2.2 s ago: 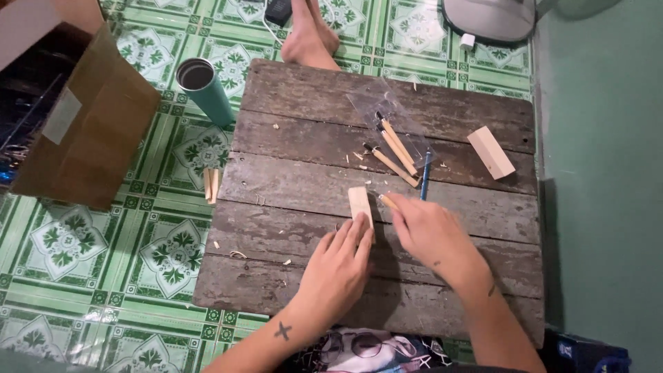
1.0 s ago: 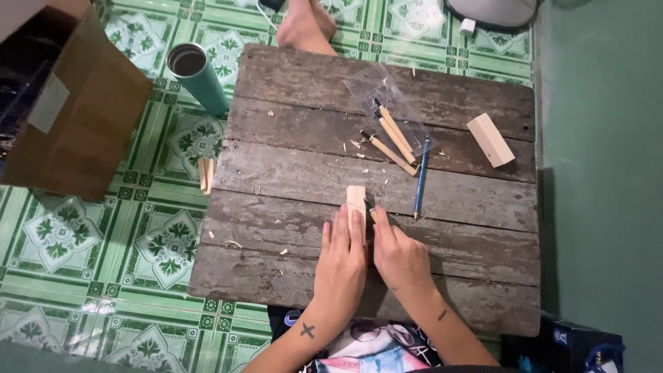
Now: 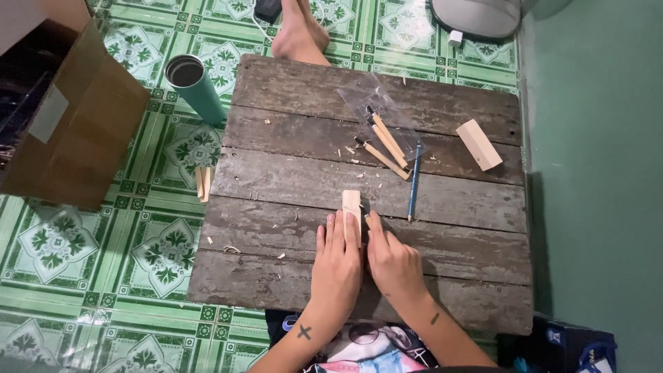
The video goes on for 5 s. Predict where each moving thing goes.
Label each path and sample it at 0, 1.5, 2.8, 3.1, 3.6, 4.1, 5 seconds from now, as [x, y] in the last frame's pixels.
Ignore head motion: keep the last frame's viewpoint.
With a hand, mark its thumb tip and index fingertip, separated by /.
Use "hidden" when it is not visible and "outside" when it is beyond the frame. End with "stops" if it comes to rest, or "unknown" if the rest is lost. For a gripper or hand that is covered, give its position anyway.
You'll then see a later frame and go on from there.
wood-handled carving knife: [369, 222] [365, 213] [365, 215] [366, 200] [368, 219] [365, 217] [365, 210]
right hand: [370, 235]/[372, 211] [368, 226]/[368, 203] [370, 232]/[368, 209] [370, 217]/[369, 193] [373, 235]/[371, 211] [372, 233]/[369, 207] [374, 225]/[368, 200]

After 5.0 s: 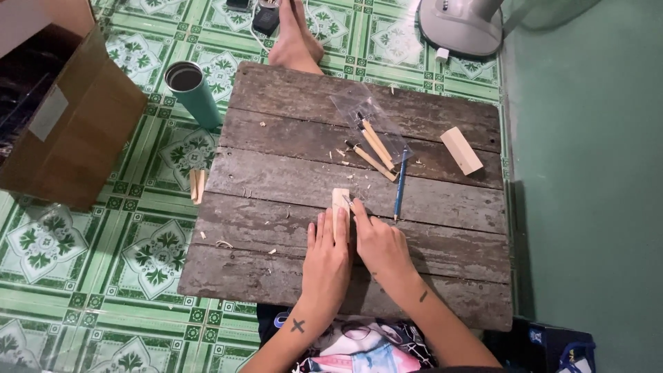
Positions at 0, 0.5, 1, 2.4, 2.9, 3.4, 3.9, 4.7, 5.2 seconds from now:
wood-handled carving knife: [353, 209] [352, 207] [379, 181] [363, 194] [354, 217] [356, 210] [353, 209] [356, 213] [363, 207]
right hand: [362, 224]/[357, 200] [358, 221]/[356, 198] [383, 194]/[379, 170] [367, 209]/[365, 188] [360, 232]/[356, 210] [361, 223]/[358, 200] [361, 221]/[356, 199] [361, 228]/[359, 205] [369, 222]/[364, 201]

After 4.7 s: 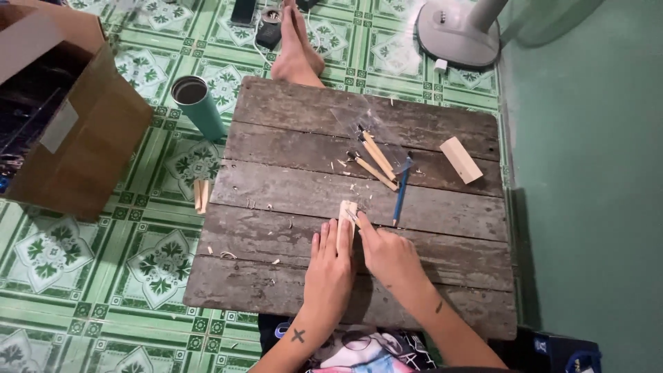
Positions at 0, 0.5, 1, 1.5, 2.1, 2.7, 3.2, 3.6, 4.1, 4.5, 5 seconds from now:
wood-handled carving knife: [357, 222] [365, 216] [364, 203] [360, 213] [356, 219] [351, 212] [356, 221] [354, 213] [393, 187] [358, 223] [356, 226]
right hand: [363, 236]/[361, 214] [370, 230]/[365, 210] [371, 216]/[367, 195] [369, 231]/[361, 208] [362, 235]/[356, 211] [359, 227]/[352, 200] [363, 235]/[357, 212] [359, 227]/[355, 204] [395, 203]/[395, 179] [361, 238]/[359, 215] [362, 242]/[360, 218]

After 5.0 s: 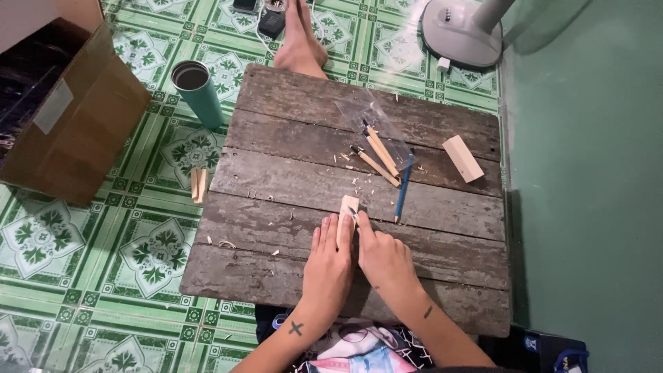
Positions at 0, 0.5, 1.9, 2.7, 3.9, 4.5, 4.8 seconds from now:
pale wooden carving block: [347, 221] [347, 219] [348, 219] [346, 220] [360, 227] [362, 220] [367, 221]
wood-handled carving knife: [357, 221] [357, 218] [412, 161] [389, 139] [395, 144] stops
wood-handled carving gouge: [376, 167] [376, 167] [376, 167] [368, 156] [384, 228] stops
left hand: [343, 249]/[346, 218] [343, 248]/[346, 217] [353, 241]/[343, 208] [321, 183]/[325, 183] [346, 221]/[343, 199] [365, 255]/[372, 235] [373, 268]/[380, 240]
right hand: [363, 237]/[362, 213] [362, 232]/[361, 209] [413, 170]/[412, 145] [363, 164]/[368, 153] [383, 242]/[383, 215] [380, 244]/[379, 227] [384, 245]/[378, 223]

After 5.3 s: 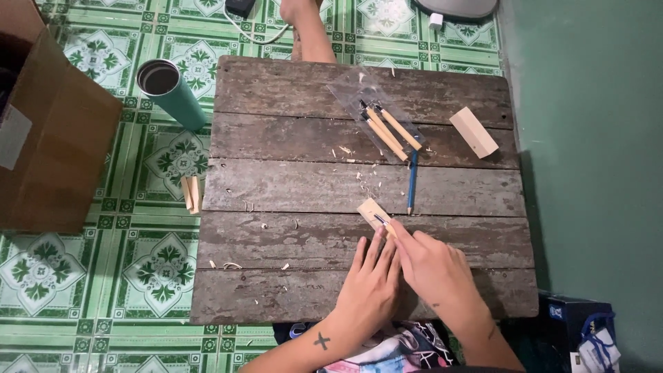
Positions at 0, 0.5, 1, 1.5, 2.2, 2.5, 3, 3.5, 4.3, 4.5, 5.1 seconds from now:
wood-handled carving gouge: [393, 230] [388, 227] [376, 213] [390, 232] [390, 232] [388, 228] [385, 228] [383, 224] [375, 216] [382, 226] [385, 230]
right hand: [400, 248]/[392, 221] [396, 247]/[389, 218] [383, 227]/[377, 201] [399, 250]/[389, 219] [398, 248]/[390, 221] [396, 246]/[390, 220] [397, 246]/[385, 216] [393, 243]/[383, 213] [386, 235]/[373, 205] [391, 246]/[382, 215] [397, 250]/[385, 220]

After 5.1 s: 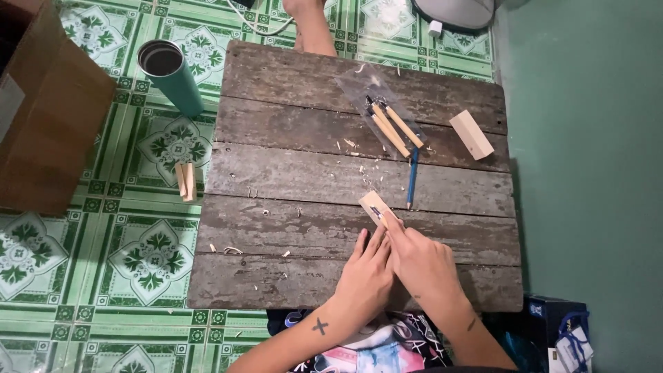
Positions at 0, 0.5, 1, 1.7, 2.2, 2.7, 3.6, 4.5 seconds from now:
wood-handled carving gouge: [385, 222] [382, 218] [383, 219] [387, 219] [384, 216] [383, 214] [376, 201] [387, 218]
right hand: [395, 243]/[385, 213] [391, 236]/[383, 206] [390, 239]/[383, 207] [398, 240]/[388, 210] [392, 233]/[385, 204] [388, 228]/[385, 201] [388, 221]/[377, 193] [395, 234]/[388, 206]

